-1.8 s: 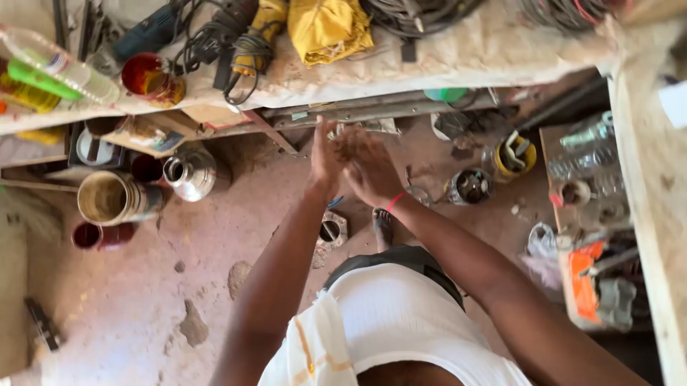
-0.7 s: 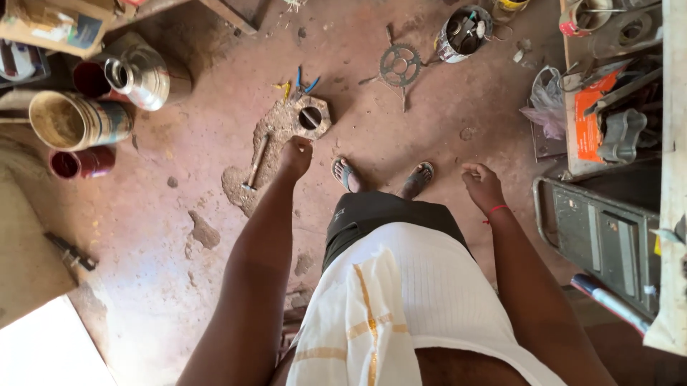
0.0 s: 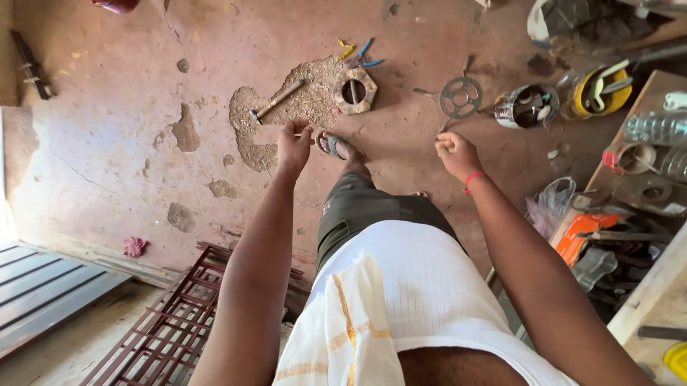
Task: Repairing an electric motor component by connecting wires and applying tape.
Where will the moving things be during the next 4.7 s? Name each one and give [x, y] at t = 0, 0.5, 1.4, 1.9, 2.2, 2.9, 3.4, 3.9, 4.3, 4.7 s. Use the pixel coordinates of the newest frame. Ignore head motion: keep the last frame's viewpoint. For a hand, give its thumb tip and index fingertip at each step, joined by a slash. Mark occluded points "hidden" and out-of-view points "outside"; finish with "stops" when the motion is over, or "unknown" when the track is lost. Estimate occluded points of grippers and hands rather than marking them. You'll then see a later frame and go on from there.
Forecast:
blue-handled pruning shears: [359, 60] [359, 60] [331, 60] [312, 42] [304, 44] [290, 54] [278, 78] [272, 80] [268, 81] [265, 83]
small yellow screwdriver: [346, 54] [346, 54] [346, 54] [346, 54] [346, 54] [346, 54] [346, 54] [346, 54] [316, 56] [294, 41]
left hand: [309, 126]/[307, 122] [319, 128]/[319, 126] [302, 69]/[294, 75] [299, 73]/[290, 78] [300, 70]/[292, 73] [285, 59]/[299, 59] [279, 74]/[281, 71] [275, 77]/[272, 72] [274, 82]/[270, 75] [268, 77]/[265, 75]
right hand: [437, 146]/[439, 138] [409, 108]/[404, 88] [343, 61]/[333, 48] [320, 39]/[319, 53] [321, 38]/[309, 57] [306, 54]/[296, 65] [294, 66]/[290, 67] [324, 57]/[318, 53] [321, 50]/[317, 48] [297, 45]/[296, 47]

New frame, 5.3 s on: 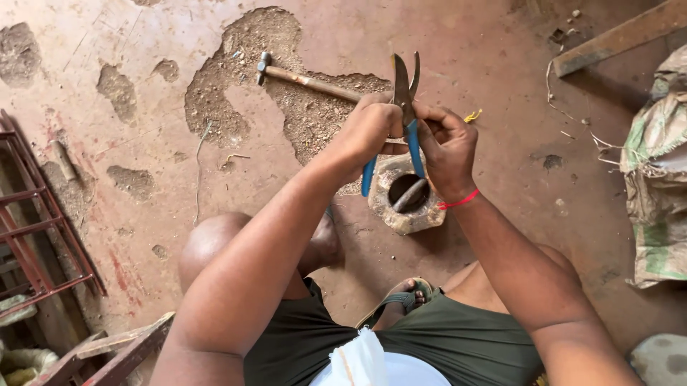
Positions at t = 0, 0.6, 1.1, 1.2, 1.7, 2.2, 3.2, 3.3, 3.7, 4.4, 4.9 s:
blue-handled pruning shears: [401, 113] [277, 92] [234, 109] [235, 112] [259, 69] [278, 277] hidden hidden hidden hidden hidden
small yellow screwdriver: hidden hidden [188, 54] [192, 59] outside outside hidden hidden hidden hidden hidden
wooden-handled hammer: [313, 84] [313, 84] [289, 69] [286, 70] [262, 58] outside hidden hidden hidden hidden hidden
left hand: [396, 121]/[418, 113] [276, 106]/[299, 88] [230, 122]/[248, 102] [231, 128]/[250, 108] [257, 85]/[274, 58] [275, 286]/[283, 289] unknown
right hand: [415, 121]/[415, 109] [353, 122]/[355, 111] [343, 100]/[346, 92] [342, 102]/[343, 90] [304, 115]/[304, 122] outside unknown

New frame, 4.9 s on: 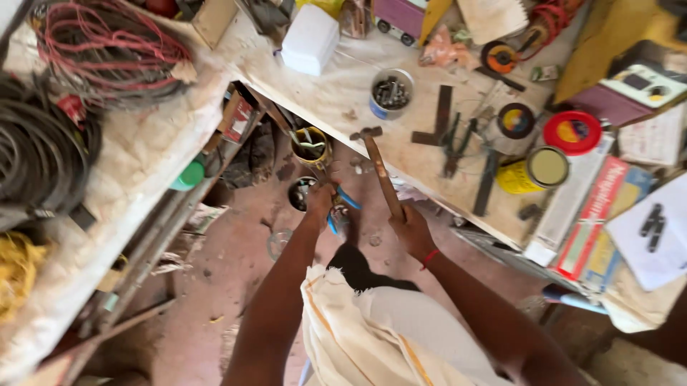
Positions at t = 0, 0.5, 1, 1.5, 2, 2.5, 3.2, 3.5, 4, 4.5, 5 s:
blue-handled pruning shears: [336, 198] [285, 122] [304, 98] [324, 82] [333, 71] [344, 58] stops
small yellow screwdriver: hidden hidden [303, 75] [317, 54] [341, 35] [335, 44] [327, 50] [328, 60] [336, 46] stops
wooden-handled hammer: [383, 177] [341, 89] [350, 67] stops
green-handled pliers: [456, 148] [456, 148] [456, 148] [456, 148] [456, 148] [456, 148] [456, 148] [456, 148] [456, 148] [432, 141] [440, 156]
left hand: [331, 191]/[337, 185] [284, 125]/[290, 125] [306, 98]/[312, 99] [327, 78]/[327, 75] [333, 64]/[340, 44] [348, 64]/[350, 45] [318, 65]/[322, 55] [325, 75]/[325, 66] [327, 62]/[331, 50] [360, 99]/[366, 89] [369, 122]/[375, 118]
right hand: [390, 218]/[396, 217] [325, 126]/[337, 124] [344, 141]/[348, 136] [390, 173]/[391, 171] [394, 178]/[394, 177] [394, 189]/[395, 188] [392, 197]/[393, 198] [392, 201]/[392, 202] [387, 190]/[386, 189] [416, 145]/[440, 137] [424, 156]/[440, 157]

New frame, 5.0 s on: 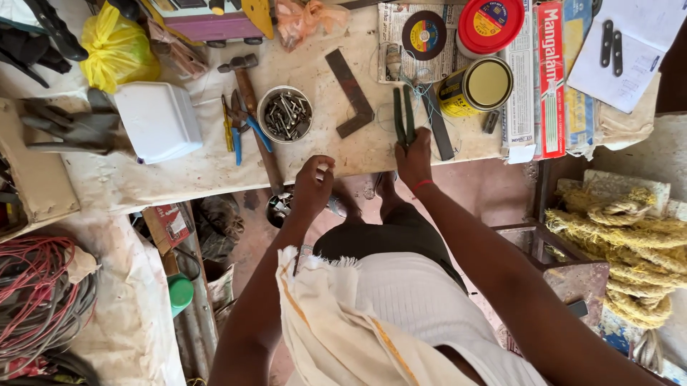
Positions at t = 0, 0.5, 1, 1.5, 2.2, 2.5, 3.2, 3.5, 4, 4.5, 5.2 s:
green-handled pliers: [406, 120] [348, 124] [326, 107] [326, 107] [318, 126] stops
thin pale-green string with small metal weight: [416, 94] [416, 94] [416, 94] [404, 82] [407, 101] [401, 109] [396, 120] [414, 129] [517, 207] [528, 263] [516, 293]
left hand: [329, 170]/[330, 162] [369, 137]/[357, 132] [344, 125]/[322, 112] [337, 128]/[329, 117] [386, 128]/[389, 130] [377, 150]/[383, 148] [359, 184]/[363, 176] [360, 174]/[366, 164] [422, 169]/[423, 151] [481, 234]/[481, 221] [438, 274]/[436, 263]
right hand: [398, 144]/[414, 133] [354, 158]/[361, 135] [405, 134]/[410, 121] [411, 92]/[427, 64] [395, 160]/[392, 155] [425, 141]/[423, 134] [416, 108]/[423, 90] [448, 121]/[459, 118] [570, 191]/[569, 182] [591, 308]/[584, 293] [615, 304]/[609, 292]

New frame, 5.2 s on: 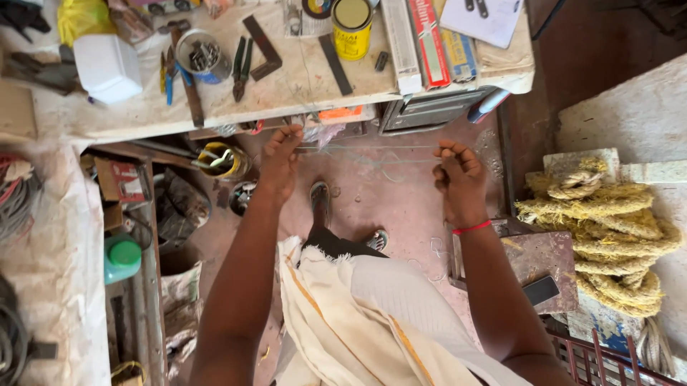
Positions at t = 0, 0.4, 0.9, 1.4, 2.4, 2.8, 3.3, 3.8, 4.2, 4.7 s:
thin pale-green string with small metal weight: [370, 159] [380, 150] [351, 131] [345, 161] [319, 242] [304, 188] [277, 155] [300, 170] [262, 192] [274, 187]
left hand: [299, 137]/[299, 130] [230, 118]/[230, 117] [192, 150]/[187, 132] [167, 152]/[187, 149] [324, 224]/[336, 225] [276, 228]/[283, 215] [244, 243]/[246, 227] [238, 234]/[243, 221] [220, 241]/[223, 231] [238, 215]/[234, 206]
right hand: [446, 153]/[442, 145] [503, 140]/[502, 133] [509, 117]/[509, 110] [478, 142]/[476, 135] [331, 264]/[317, 244] [339, 188]/[334, 181] [312, 136]/[320, 119] [319, 143]/[341, 120] [303, 171]/[303, 167] [304, 133]/[299, 136]

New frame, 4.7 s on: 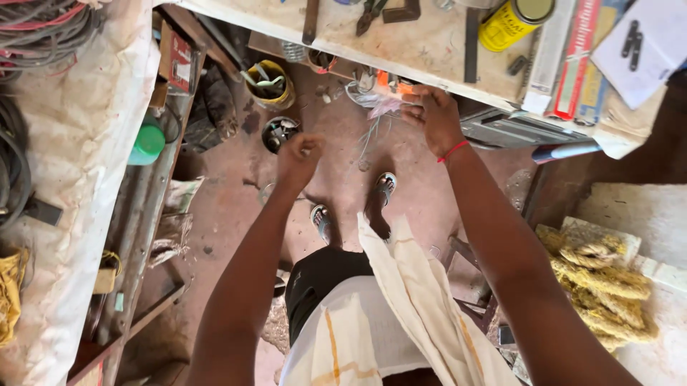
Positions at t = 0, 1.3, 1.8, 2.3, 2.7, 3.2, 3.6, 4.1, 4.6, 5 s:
thin pale-green string with small metal weight: [367, 134] [379, 133] [407, 135] [398, 153] [394, 152] [378, 159] [352, 146] [362, 157] [330, 143] [327, 147]
left hand: [319, 148]/[319, 137] [370, 127]/[367, 134] [402, 160]/[403, 147] [292, 158]/[297, 140] [273, 150]/[272, 144] [340, 141]/[343, 137] [335, 171]/[332, 142] [316, 185]/[320, 158] [278, 141]/[274, 138] [298, 182]/[283, 139]
right hand: [424, 90]/[414, 91] [422, 174]/[419, 164] [394, 147]/[398, 136] [520, 133]/[509, 136] [561, 121]/[558, 111] [444, 160]/[448, 136] [384, 139]/[382, 145] [448, 91]/[434, 100] [406, 161]/[391, 167] [359, 189]/[353, 184]

